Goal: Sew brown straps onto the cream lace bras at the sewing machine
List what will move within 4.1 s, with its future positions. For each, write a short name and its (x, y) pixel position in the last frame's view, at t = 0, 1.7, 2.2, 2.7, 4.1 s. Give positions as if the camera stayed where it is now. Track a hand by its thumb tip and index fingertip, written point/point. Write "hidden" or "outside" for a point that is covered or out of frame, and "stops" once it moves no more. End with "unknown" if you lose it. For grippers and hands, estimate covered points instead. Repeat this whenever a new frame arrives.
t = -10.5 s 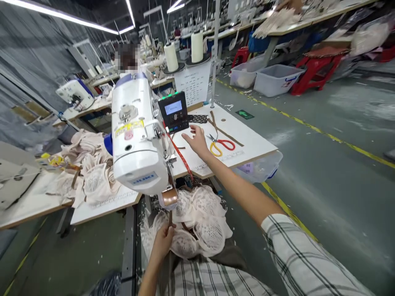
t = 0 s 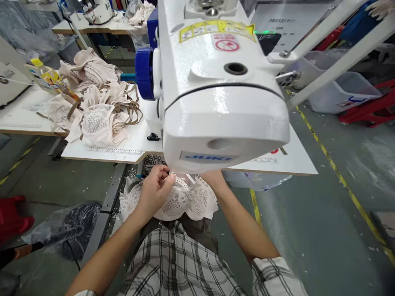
cream lace bra with brown straps: (183, 200) (186, 226) (176, 222) (164, 218) (176, 218)
red and yellow handled scissors: (263, 139) (263, 139) (262, 134) (259, 206) (197, 236)
left hand: (173, 175)/(170, 174) (154, 219)/(155, 215) unknown
right hand: (190, 155)/(188, 155) (205, 208)/(204, 202) (267, 138)/(274, 133) (257, 216)/(254, 192) (195, 244)/(192, 219)

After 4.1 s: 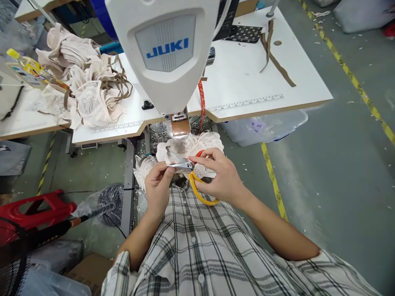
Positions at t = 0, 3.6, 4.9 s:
cream lace bra with brown straps: (173, 158) (160, 165) (169, 159)
red and yellow handled scissors: (197, 173) (239, 84) (239, 84)
small black thread snips on red cord: hidden (263, 159) (175, 157)
left hand: (173, 167)/(175, 165) (155, 151)/(159, 149) (163, 155)/(161, 149)
right hand: (194, 176)/(188, 158) (255, 138)/(252, 136) (173, 158)/(178, 167)

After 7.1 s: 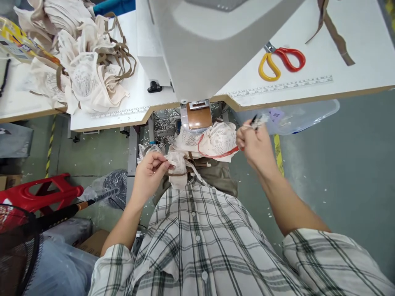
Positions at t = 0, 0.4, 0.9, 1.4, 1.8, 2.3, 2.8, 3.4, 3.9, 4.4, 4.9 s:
cream lace bra with brown straps: (176, 167) (178, 165) (179, 164) (184, 161) (191, 162) (191, 165) (185, 165) (181, 163) (160, 180) (164, 200) (167, 196)
small black thread snips on red cord: (255, 123) (186, 161) (185, 163) (207, 150) (203, 153) (206, 155) (231, 135) (193, 163) (195, 177) (196, 196) (188, 206)
left hand: (169, 162)/(166, 161) (173, 163)/(172, 159) (173, 162)/(173, 159) (173, 163)/(172, 160) (179, 163)/(177, 159) (182, 166)/(181, 164) (180, 169)/(178, 167) (177, 174)/(178, 169) unknown
right hand: (240, 126)/(244, 133) (183, 165)/(191, 175) (181, 164)/(189, 175) (203, 149)/(203, 162) (193, 160)/(188, 149) (197, 156)/(202, 164) (218, 135)/(220, 143) (185, 165)/(184, 164) (184, 174)/(184, 177) (184, 192)/(184, 197) (177, 203)/(177, 206)

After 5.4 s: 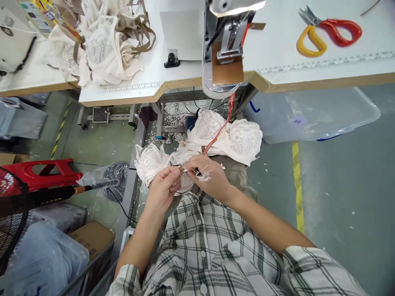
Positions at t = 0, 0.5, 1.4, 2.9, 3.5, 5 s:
cream lace bra with brown straps: (175, 164) (180, 165) (182, 160) (188, 159) (189, 160) (182, 158)
small black thread snips on red cord: (199, 173) (208, 168) (202, 170) (201, 176) (200, 177) (200, 169)
left hand: (180, 169)/(178, 178) (183, 169)/(181, 174) (184, 172)/(184, 168) (189, 176)/(194, 172) (189, 179)/(191, 175) (190, 174)/(188, 169)
right hand: (189, 169)/(188, 172) (198, 172)/(192, 161) (203, 173)/(194, 169) (197, 165)/(197, 181) (198, 169)/(199, 184) (196, 171)/(191, 163)

